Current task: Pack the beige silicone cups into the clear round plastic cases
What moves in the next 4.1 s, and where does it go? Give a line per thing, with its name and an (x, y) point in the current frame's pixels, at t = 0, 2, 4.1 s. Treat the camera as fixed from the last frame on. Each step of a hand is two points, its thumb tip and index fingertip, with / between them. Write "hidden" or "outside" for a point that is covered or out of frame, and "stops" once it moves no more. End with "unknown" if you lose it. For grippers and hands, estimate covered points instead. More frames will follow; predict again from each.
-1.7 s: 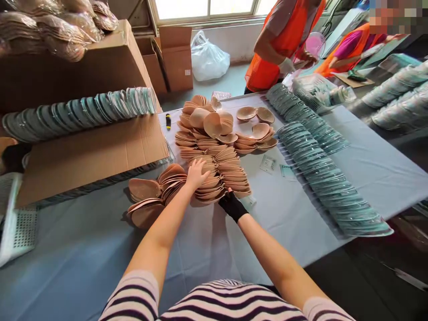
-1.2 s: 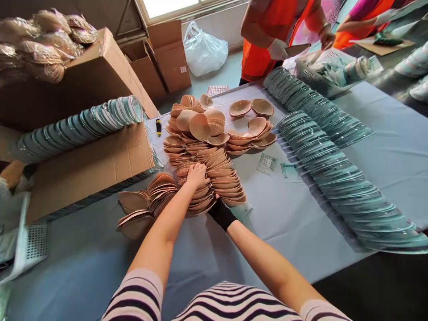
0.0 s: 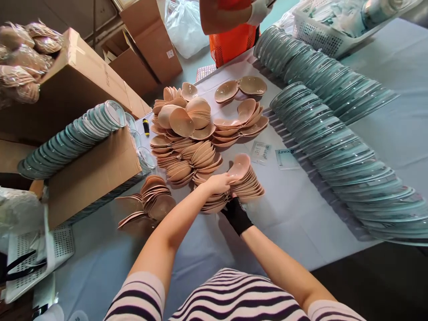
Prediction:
large stack of beige silicone cups: (231, 185) (251, 155) (251, 155)
row of clear round plastic cases: (74, 138) (74, 138) (89, 150)
left hand: (227, 185)/(238, 179) (86, 238)/(84, 231) (34, 189)/(35, 187)
right hand: (233, 193)/(228, 190) (155, 175)/(155, 160) unknown

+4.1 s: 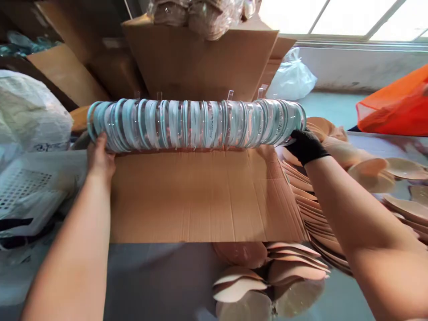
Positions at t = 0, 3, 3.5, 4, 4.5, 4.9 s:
row of clear round plastic cases: (197, 124) outside stops
small stack of beige silicone cups: (269, 281) (276, 302) outside (317, 305) (330, 313) (330, 313)

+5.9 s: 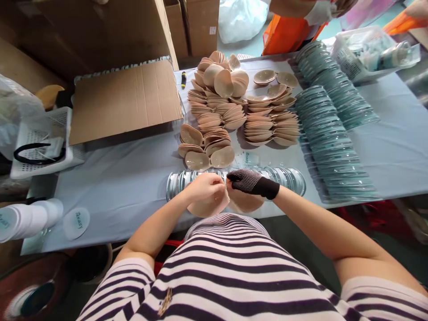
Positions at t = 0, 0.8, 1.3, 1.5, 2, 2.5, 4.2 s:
pair of beige silicone cups: (227, 198) (232, 211) (233, 213) (235, 210) (231, 202) (229, 196) (207, 167)
left hand: (222, 186)/(221, 192) (232, 198)/(224, 204) (232, 204)/(227, 208) (236, 197)/(228, 202) unknown
right hand: (230, 184)/(228, 186) (232, 194)/(230, 194) (232, 201)/(230, 203) (234, 199)/(231, 198) unknown

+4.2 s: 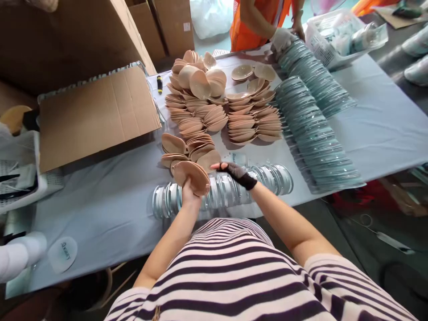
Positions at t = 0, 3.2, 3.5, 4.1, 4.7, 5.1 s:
pair of beige silicone cups: (191, 177) (278, 197) (282, 196) (277, 185) (274, 183) (270, 181)
left hand: (189, 174)/(194, 170) (273, 184)/(273, 184) (277, 187)/(280, 178) (275, 188)/(281, 161) (276, 189)/(280, 164) (277, 187)/(279, 167)
right hand: (216, 164)/(210, 164) (287, 209)/(289, 199) (289, 208)/(291, 198) (284, 193)/(284, 185) (284, 193)/(280, 191) (274, 190)/(271, 189)

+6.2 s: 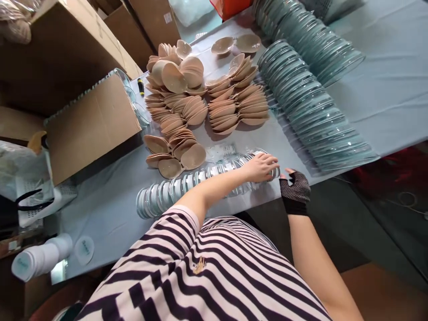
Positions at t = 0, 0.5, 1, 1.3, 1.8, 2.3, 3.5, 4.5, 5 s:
row of clear round plastic cases: (207, 183) (205, 184) (198, 185) stops
pair of beige silicone cups: (182, 162) (180, 162) (185, 162) (185, 164) (191, 194) (207, 224) (197, 216) (191, 220) (193, 204)
left hand: (271, 174)/(279, 168) (197, 158)/(199, 153) (182, 158)/(184, 160) (181, 158)/(184, 159) (184, 184)/(185, 190) (199, 210)/(201, 215) (193, 207)/(194, 214) (192, 212)/(199, 206) (189, 197)/(195, 195)
right hand: (280, 172)/(281, 167) (258, 160)/(260, 151) (197, 154)/(195, 141) (189, 149)/(189, 145) (191, 182)/(190, 185) (203, 204)/(207, 208) (198, 192)/(200, 194) (186, 216)/(192, 214) (197, 176)/(192, 163)

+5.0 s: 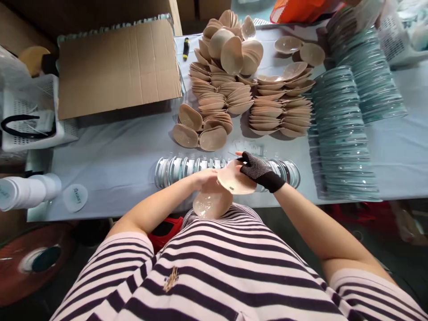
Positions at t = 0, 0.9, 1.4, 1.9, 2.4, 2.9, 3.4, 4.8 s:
pair of beige silicone cups: (224, 189) (222, 177) (225, 171) (229, 176) (241, 183) (248, 180) (303, 206) (275, 193)
small translucent printed packet: (253, 148) (253, 149) (247, 150) (231, 176) (242, 184) (247, 189) (302, 206) hidden
left hand: (223, 181)/(226, 181) (221, 168)/(222, 166) (209, 153)/(224, 158) (217, 154)/(237, 165) (244, 180)/(244, 176) (247, 183)/(247, 180) (276, 185)/(278, 185) (268, 184)/(270, 181)
right hand: (238, 165)/(234, 150) (257, 153)/(258, 143) (256, 152)/(257, 150) (242, 171)/(239, 171) (252, 179)/(247, 173) unknown

